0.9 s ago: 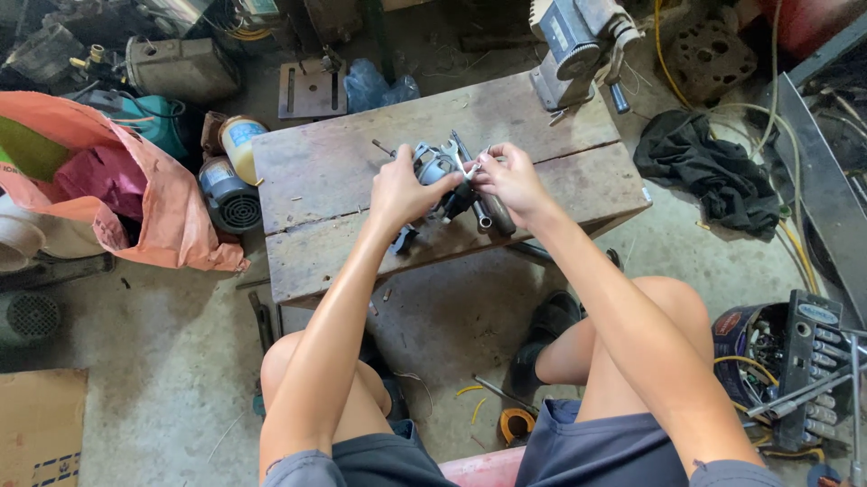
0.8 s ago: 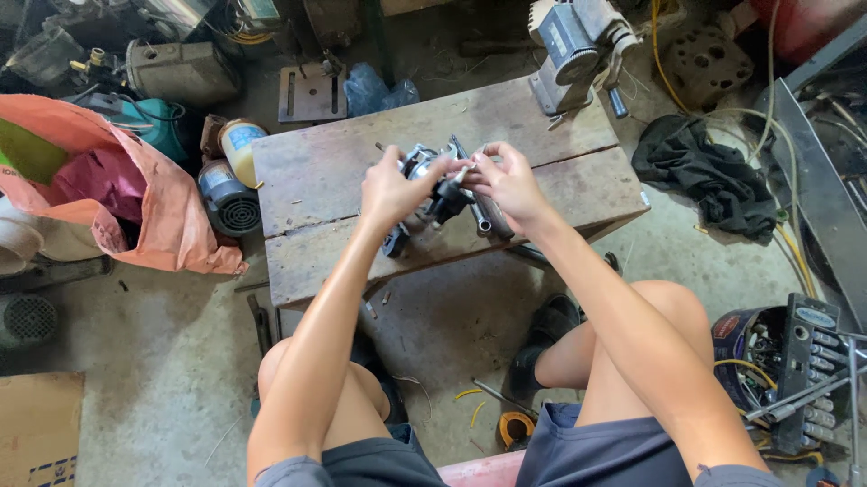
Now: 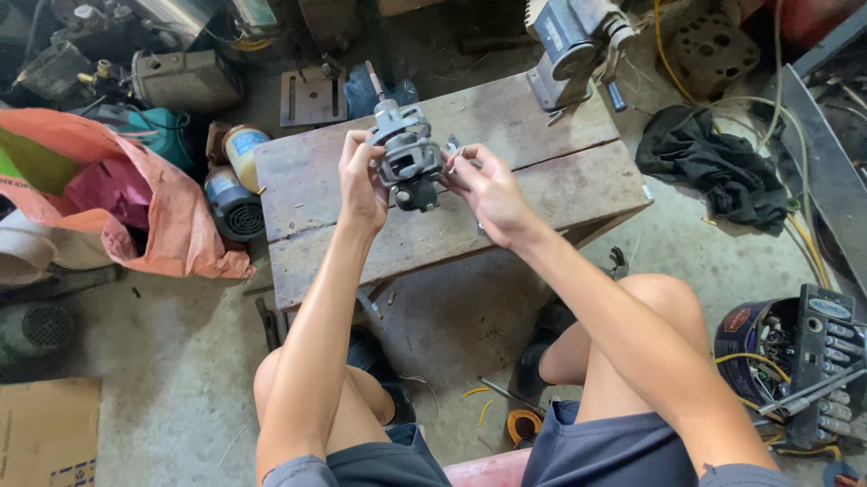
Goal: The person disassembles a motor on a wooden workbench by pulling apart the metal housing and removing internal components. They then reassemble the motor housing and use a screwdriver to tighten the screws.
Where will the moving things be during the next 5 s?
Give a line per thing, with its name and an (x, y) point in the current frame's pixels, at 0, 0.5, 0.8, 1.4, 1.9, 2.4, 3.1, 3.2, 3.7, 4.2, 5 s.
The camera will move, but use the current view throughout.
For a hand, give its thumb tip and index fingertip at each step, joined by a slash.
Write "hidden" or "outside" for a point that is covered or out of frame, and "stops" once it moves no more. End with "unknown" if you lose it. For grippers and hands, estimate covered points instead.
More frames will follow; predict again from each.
small grey metal motor with shaft: (405, 152) (412, 167) (408, 171) (419, 200) stops
left hand: (376, 148)/(371, 145) (379, 133)/(392, 141) (393, 149)/(382, 142) (408, 187)/(398, 164) (397, 201)/(387, 168) (404, 199)/(391, 175) (400, 205)/(386, 178) stops
right hand: (459, 159)/(453, 160) (446, 186)/(443, 190) (436, 190)/(431, 197) (454, 196)/(453, 197) (447, 201)/(444, 203) (442, 195)/(444, 198) (443, 194)/(441, 195) (442, 194)/(440, 194) (443, 192)/(440, 192) (441, 194)/(442, 195) (438, 189)/(443, 182)

